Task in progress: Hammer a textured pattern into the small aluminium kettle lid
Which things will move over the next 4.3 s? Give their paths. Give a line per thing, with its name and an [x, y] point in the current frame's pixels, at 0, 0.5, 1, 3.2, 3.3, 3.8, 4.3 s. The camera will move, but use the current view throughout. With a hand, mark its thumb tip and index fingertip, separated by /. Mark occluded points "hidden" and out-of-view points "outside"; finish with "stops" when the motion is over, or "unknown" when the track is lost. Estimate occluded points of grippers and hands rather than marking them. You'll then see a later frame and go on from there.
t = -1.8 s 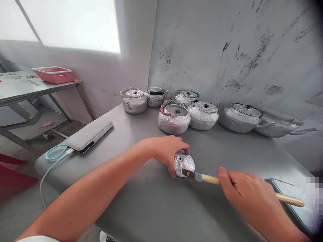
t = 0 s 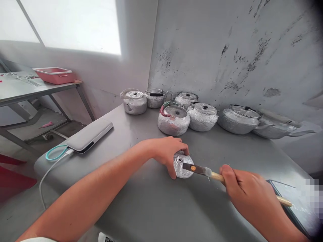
wooden-handled hammer: hidden [214, 180] [213, 181] [227, 179] [228, 179] [218, 183] [218, 182]

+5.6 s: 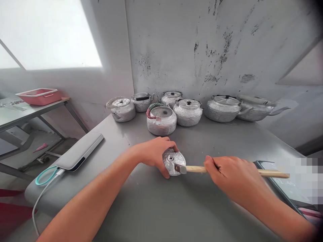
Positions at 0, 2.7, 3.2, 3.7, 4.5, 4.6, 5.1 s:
small round aluminium kettle lid: [174, 162] [178, 164] [178, 164] [177, 158] stops
wooden-handled hammer: hidden hidden hidden [205, 165] [210, 153] [210, 157] [211, 160]
left hand: [168, 177]/[178, 154] [174, 179]/[180, 155] [174, 179]/[181, 154] [178, 175]/[174, 148] [176, 173]/[182, 156] [177, 175]/[184, 154] [180, 176]/[188, 152]

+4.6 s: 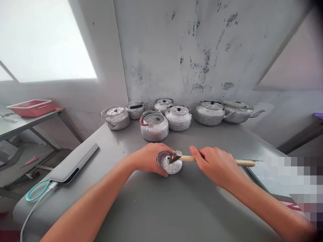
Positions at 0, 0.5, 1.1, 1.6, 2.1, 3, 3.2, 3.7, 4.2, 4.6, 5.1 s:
right hand: [191, 147]/[206, 166] [200, 155]/[210, 166] [200, 156]/[211, 167] [199, 154]/[210, 164] [198, 153]/[207, 164] [198, 152]/[208, 163] [199, 154]/[209, 164] [199, 156]/[209, 166] [198, 156]/[208, 167] [198, 157]/[210, 167] [200, 155]/[211, 164]

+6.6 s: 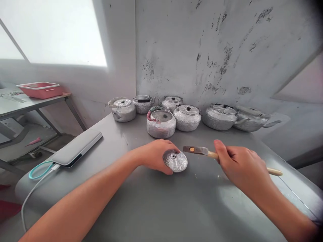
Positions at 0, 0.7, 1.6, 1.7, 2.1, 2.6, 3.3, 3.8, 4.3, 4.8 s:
small round aluminium kettle lid: [175, 161] [169, 155] stops
wooden-handled hammer: hidden [206, 154] [193, 170] stops
left hand: [172, 174]/[182, 155] [167, 154]/[169, 148] [175, 169]/[167, 144] [176, 170]/[166, 144] [177, 169]/[165, 145] [176, 169]/[164, 147] stops

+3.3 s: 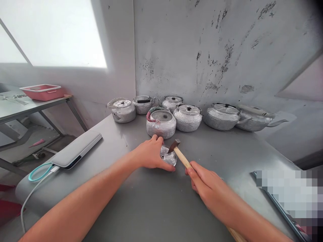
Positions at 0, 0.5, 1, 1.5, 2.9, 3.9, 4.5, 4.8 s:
small round aluminium kettle lid: [168, 157] [168, 156] [168, 156] [168, 157] [168, 157] [168, 157] [171, 156] [175, 162]
wooden-handled hammer: [193, 172] [192, 172] [192, 172] [193, 172] [190, 174] [194, 172] [219, 186] [209, 196]
left hand: [176, 171]/[164, 148] [176, 171]/[164, 148] [176, 171]/[164, 148] [176, 172]/[163, 149] [176, 172]/[163, 150] [177, 172]/[165, 148] [177, 173]/[173, 144] [182, 178]/[178, 151]
right hand: [189, 166]/[195, 181] [189, 166]/[195, 181] [190, 167]/[196, 182] [191, 166]/[197, 183] [190, 171]/[196, 189] [194, 166]/[199, 184] [211, 166]/[203, 183] [200, 190]/[194, 192]

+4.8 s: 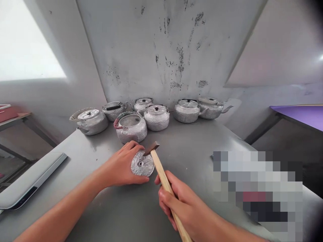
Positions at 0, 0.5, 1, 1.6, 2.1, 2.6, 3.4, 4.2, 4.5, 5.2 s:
wooden-handled hammer: [168, 190] [171, 190] [166, 183] [167, 179] [167, 176] stops
right hand: [160, 186]/[156, 189] [163, 187]/[160, 191] [162, 179]/[166, 197] [163, 176]/[171, 196] [165, 176]/[170, 196] [162, 179]/[171, 197] [161, 177]/[172, 197] [162, 177]/[170, 197] [164, 177]/[172, 195] [166, 173]/[165, 190]

